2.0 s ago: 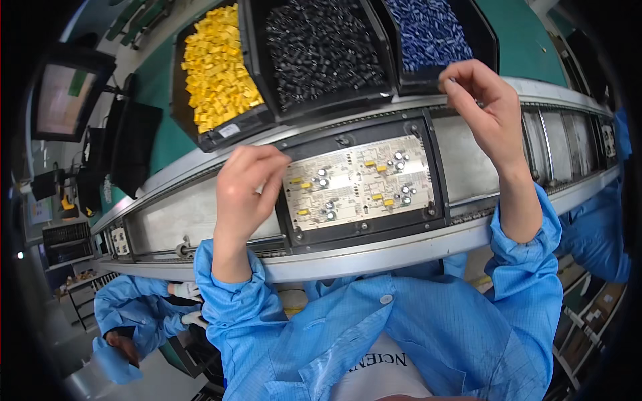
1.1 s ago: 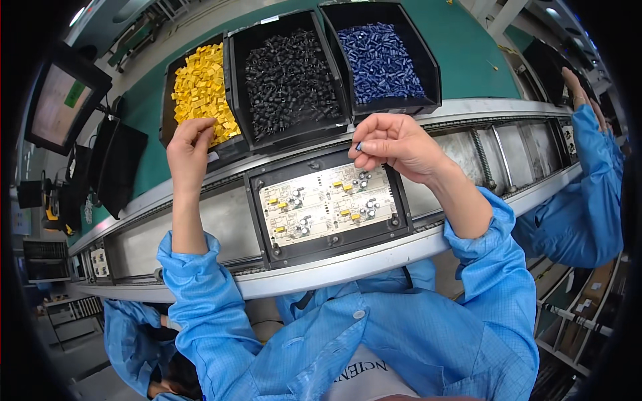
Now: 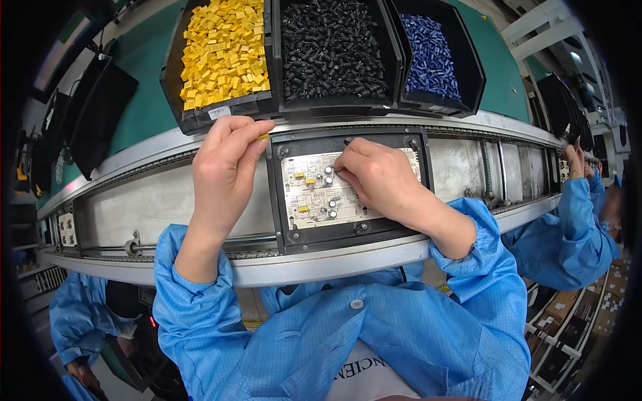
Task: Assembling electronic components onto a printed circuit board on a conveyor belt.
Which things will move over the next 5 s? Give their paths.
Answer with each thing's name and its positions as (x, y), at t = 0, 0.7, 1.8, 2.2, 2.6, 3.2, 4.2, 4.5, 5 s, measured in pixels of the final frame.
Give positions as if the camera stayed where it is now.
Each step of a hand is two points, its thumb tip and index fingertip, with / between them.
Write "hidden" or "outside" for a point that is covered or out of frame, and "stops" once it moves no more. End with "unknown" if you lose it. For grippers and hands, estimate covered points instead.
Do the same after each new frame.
yellow box capacitor: (263, 136) (300, 165) hidden hidden hidden hidden hidden hidden (281, 211)
small blue capacitor: hidden hidden hidden hidden (379, 182) (378, 187) (377, 199) (334, 203) (334, 203)
left hand: (262, 139)/(269, 123) (295, 167)/(303, 151) (313, 213)/(319, 206) (315, 214)/(318, 207) (319, 216)/(325, 210) (318, 186)/(321, 176) (324, 202)/(329, 196) (320, 213)/(326, 209) (265, 204)/(268, 203)
right hand: (345, 173)/(342, 167) (423, 84)/(422, 75) (417, 76)/(415, 73) (422, 132)/(410, 126) (388, 185)/(374, 179) (381, 188)/(380, 182) (380, 196)/(387, 191) (363, 105)/(364, 96) (330, 68)/(332, 64)

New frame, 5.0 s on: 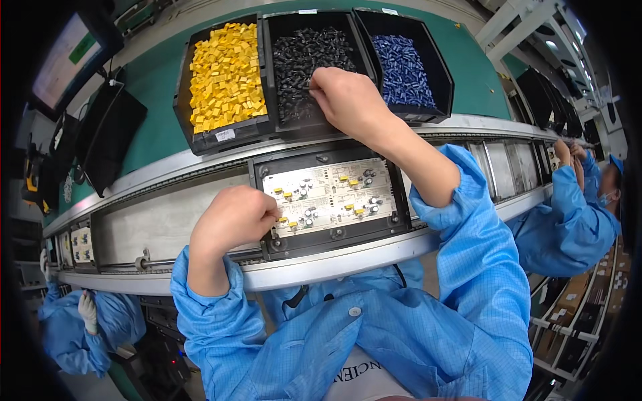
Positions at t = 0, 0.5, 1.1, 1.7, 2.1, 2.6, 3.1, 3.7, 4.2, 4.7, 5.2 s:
yellow box capacitor: (282, 220) (300, 214) stops
black cylindrical capacitor: hidden (357, 129) (348, 163) hidden hidden hidden hidden (370, 168) stops
black cylindrical capacitor: hidden hidden hidden hidden hidden (303, 173) (309, 175) (323, 177) (316, 178) (316, 178) hidden
left hand: (268, 217)/(270, 217) (286, 109)/(289, 102) (281, 99)/(288, 96) (299, 136)/(310, 128) (295, 162)/(303, 150) (293, 176)/(298, 171) (303, 181)/(309, 173) (313, 179)/(314, 174) (314, 98)/(313, 92) (320, 98)/(318, 96) (244, 155)/(236, 155)
right hand: (315, 92)/(317, 88) (364, 146)/(364, 149) (365, 162)/(360, 157) (367, 166)/(372, 163) (369, 164)/(379, 165) (371, 164)/(382, 166) (369, 165)/(383, 164) (376, 152)/(387, 152) (404, 141)/(424, 147) (394, 144)/(417, 149) (384, 153)/(395, 160)

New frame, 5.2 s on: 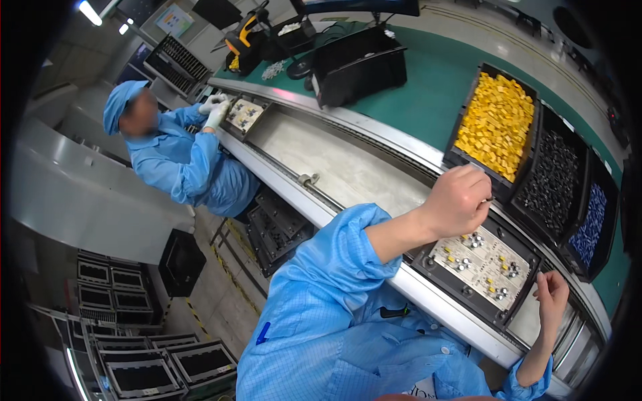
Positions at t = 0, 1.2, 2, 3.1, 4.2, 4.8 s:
left hand: (485, 202)/(484, 200) (488, 228)/(484, 221) (487, 228)/(483, 224) (487, 205)/(485, 203) stops
right hand: (540, 274)/(540, 285) (552, 271)/(546, 288) (554, 271)/(547, 289) (566, 241)/(568, 230) (557, 194)/(558, 189) (550, 201)/(554, 195)

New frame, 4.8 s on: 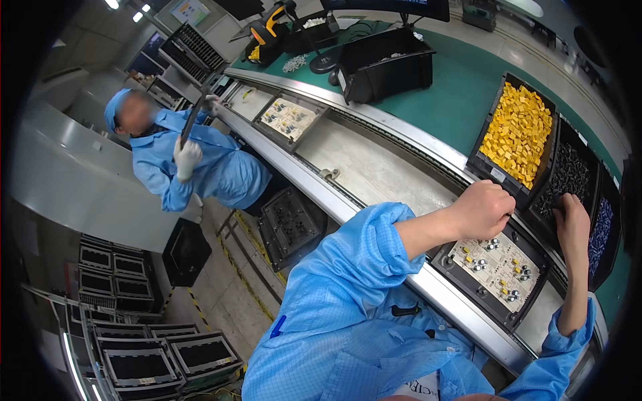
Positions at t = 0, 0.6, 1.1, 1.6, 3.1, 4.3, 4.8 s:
black cylindrical capacitor: hidden (501, 211) (496, 245) hidden hidden hidden hidden
black cylindrical capacitor: hidden (551, 255) (536, 279) (533, 279) hidden hidden hidden
left hand: (504, 216)/(503, 214) (491, 212)/(496, 209) (483, 238)/(493, 237) (465, 248)/(476, 251) (491, 229)/(500, 227) (485, 225)/(493, 224) (485, 227)/(493, 225)
right hand: (561, 212)/(564, 206) (552, 261)/(556, 254) (535, 283)/(539, 277) (533, 284)/(534, 278) (545, 279)/(545, 282) stops

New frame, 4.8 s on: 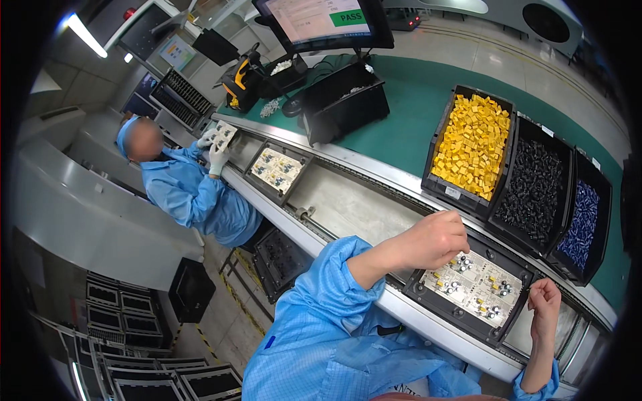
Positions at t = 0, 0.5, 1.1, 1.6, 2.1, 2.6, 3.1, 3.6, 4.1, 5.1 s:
black cylindrical capacitor: hidden hidden hidden hidden (456, 277) (458, 279) (464, 284) (467, 287) (467, 287) hidden
black cylindrical capacitor: hidden hidden (528, 294) (524, 294) (526, 293) (525, 292) (505, 307) hidden hidden (523, 293)
left hand: (456, 253)/(463, 250) (446, 261)/(456, 259) (450, 274)/(459, 275) (443, 274)/(454, 273) (443, 276)/(459, 275) (446, 278)/(464, 277) (451, 282)/(470, 282) (454, 272)/(469, 267) (457, 271)/(468, 263) (465, 263)/(471, 255)
right hand: (532, 289)/(533, 291) (525, 290)/(527, 288) (530, 297)/(533, 295) (525, 297)/(528, 294) (525, 297)/(527, 291) (524, 295)/(526, 289) (508, 311)/(510, 305) (507, 305)/(511, 309) (507, 311)/(514, 314) (525, 297)/(527, 306)

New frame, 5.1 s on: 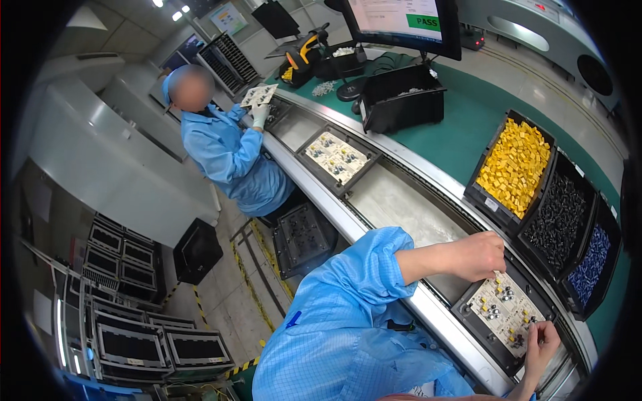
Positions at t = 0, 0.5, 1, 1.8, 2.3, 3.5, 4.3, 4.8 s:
left hand: (490, 280)/(497, 273) (489, 281)/(495, 273) (490, 276)/(494, 269) (310, 166)/(313, 155) (370, 215)/(372, 212) stops
right hand: (533, 325)/(533, 334) (534, 327)/(534, 335) (535, 327)/(536, 333) (532, 322)/(534, 321) (530, 326)/(532, 324) (527, 328)/(530, 326) (525, 328)/(527, 327) (478, 361)/(494, 335)

